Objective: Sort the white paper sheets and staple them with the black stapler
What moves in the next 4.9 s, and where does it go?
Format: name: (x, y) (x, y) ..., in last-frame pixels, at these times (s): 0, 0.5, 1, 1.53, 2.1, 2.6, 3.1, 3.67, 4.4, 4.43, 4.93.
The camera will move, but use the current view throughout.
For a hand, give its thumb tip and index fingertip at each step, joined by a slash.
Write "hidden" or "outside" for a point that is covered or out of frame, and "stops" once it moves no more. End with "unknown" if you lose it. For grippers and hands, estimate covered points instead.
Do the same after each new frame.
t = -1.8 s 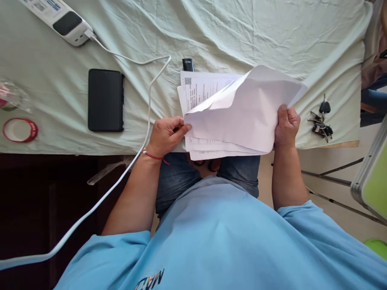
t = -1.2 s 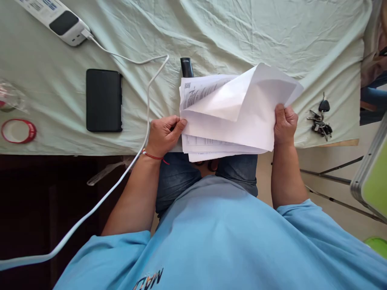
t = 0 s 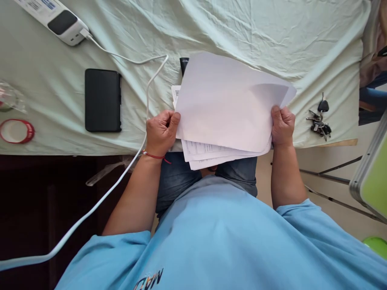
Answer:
stack of white paper sheets: (229, 110) (228, 117) (226, 128) (226, 132) (228, 137) (230, 128) (231, 88) (224, 76) (231, 127) (231, 129) (233, 130)
left hand: (181, 112)/(176, 123) (179, 115)/(176, 122) (184, 137)/(180, 148) (183, 120)/(165, 100) (183, 121)/(187, 118) (197, 123)/(185, 114) (190, 93)/(186, 94) (194, 98)/(187, 100) (198, 121)/(189, 136) (195, 119)/(187, 134) (183, 104)/(185, 107)
right hand: (275, 104)/(269, 114) (272, 107)/(271, 118) (267, 110)/(269, 117) (269, 114)/(269, 117) (268, 113)/(268, 118) (277, 108)/(276, 117) (272, 115)/(273, 108) (251, 104)/(259, 94) (266, 116)/(265, 114) (266, 118)/(265, 116) (265, 118)/(264, 117)

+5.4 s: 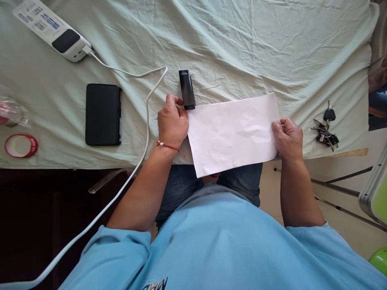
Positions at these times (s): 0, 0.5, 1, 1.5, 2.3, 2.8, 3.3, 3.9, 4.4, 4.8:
stack of white paper sheets: (233, 136) (234, 133) (233, 143) (230, 148) (226, 153) (239, 121) (241, 101) (237, 114) (239, 111) (244, 103)
black stapler: (187, 89) (187, 89) (188, 91) (188, 90) (192, 57) (192, 49) stops
left hand: (181, 113)/(181, 104) (184, 116)/(192, 102) (185, 123)/(177, 100) (194, 109)/(182, 87) (199, 70)/(193, 57) (186, 53)/(185, 57) (199, 76)/(192, 77) (198, 95)/(198, 94) (201, 80)/(188, 92) (203, 90)/(192, 90)
right hand: (270, 122)/(272, 125) (272, 122)/(273, 126) (273, 130)/(276, 134) (269, 136)/(271, 140) (265, 138)/(265, 142) (274, 89)/(281, 94) (282, 82)/(286, 90) (271, 90)/(275, 97) (277, 86)/(284, 94) (282, 82)/(286, 92)

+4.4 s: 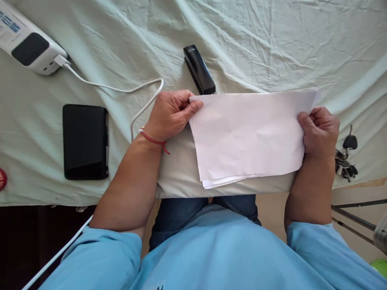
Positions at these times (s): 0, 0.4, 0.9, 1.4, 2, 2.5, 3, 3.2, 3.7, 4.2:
stack of white paper sheets: (250, 138) (256, 128) (247, 129) (249, 128) (249, 129) (249, 133) (249, 137) stops
left hand: (209, 103)/(192, 114) (209, 113)/(196, 109) (212, 118)/(192, 114) (199, 101)/(192, 106) (203, 106)/(192, 108) (207, 110)/(192, 114) (197, 117)/(182, 124) (198, 110)/(193, 110) (195, 96)/(190, 91) (193, 108)/(191, 111)
right hand: (298, 113)/(303, 118) (305, 109)/(306, 116) (306, 109)/(305, 119) (298, 107)/(303, 119) (302, 109)/(302, 118) (300, 111)/(300, 117) (298, 114)/(297, 116) stops

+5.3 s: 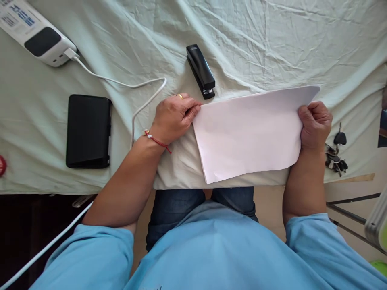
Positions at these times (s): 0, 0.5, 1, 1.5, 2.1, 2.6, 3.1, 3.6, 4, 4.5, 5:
stack of white paper sheets: (250, 135) (247, 135) (247, 132) (251, 123) (250, 124) (251, 119) (250, 121) (251, 131) (250, 133) (248, 139) (254, 135)
black stapler: (201, 72) (201, 72) (201, 72) (201, 72) (201, 72) (201, 72) (201, 72) (201, 72) (203, 73) (202, 85) (202, 85)
left hand: (198, 109)/(202, 110) (197, 107)/(197, 113) (198, 105)/(195, 104) (199, 113)/(193, 117) (200, 114)/(191, 119) (197, 115)/(193, 123) (200, 113)/(194, 123) (195, 88)/(189, 62) (201, 99)/(212, 81) (203, 107)/(185, 82) (196, 106)/(195, 105)
right hand: (300, 107)/(302, 113) (287, 115)/(283, 120) (291, 112)/(289, 114) (296, 108)/(294, 112) (294, 108)/(293, 111) (297, 107)/(296, 114) (295, 108)/(293, 110) (288, 113)/(288, 112) (287, 113)/(286, 113) (284, 115)/(284, 114) (290, 113)/(290, 111)

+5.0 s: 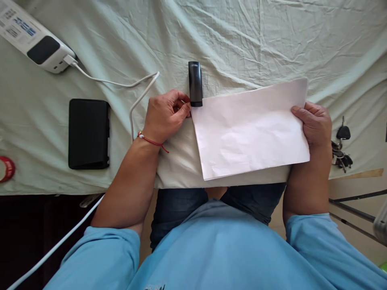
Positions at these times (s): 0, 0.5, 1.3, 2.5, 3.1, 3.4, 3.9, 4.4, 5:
stack of white paper sheets: (252, 132) (253, 131) (250, 131) (249, 133) (249, 131) (249, 131) (250, 131) (251, 133) (253, 144)
left hand: (192, 105)/(191, 104) (192, 106)/(186, 109) (193, 107)/(188, 111) (195, 114)/(194, 105) (196, 120)/(192, 97) (196, 118)/(191, 101) (194, 115)/(189, 103) (193, 104)/(195, 94) (188, 100)/(187, 87)

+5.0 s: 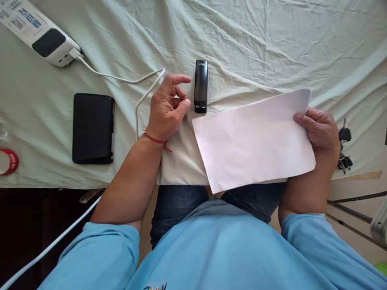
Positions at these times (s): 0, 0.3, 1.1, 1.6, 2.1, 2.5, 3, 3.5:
stack of white paper sheets: (255, 143) (253, 143) (249, 130) (248, 141) (243, 147) (236, 134) (243, 134) (245, 126)
black stapler: (201, 86) (201, 86) (175, 72) stops
left hand: (193, 97)/(192, 85) (195, 99)/(192, 90) (190, 90)/(184, 76) (179, 142)/(164, 115) unknown
right hand: (290, 114)/(289, 113) (286, 115)/(285, 114) (290, 108)/(288, 108) (286, 130)/(284, 132) (288, 123)/(286, 121) (277, 112)/(274, 114) (281, 105)/(286, 105) (287, 103)/(288, 101)

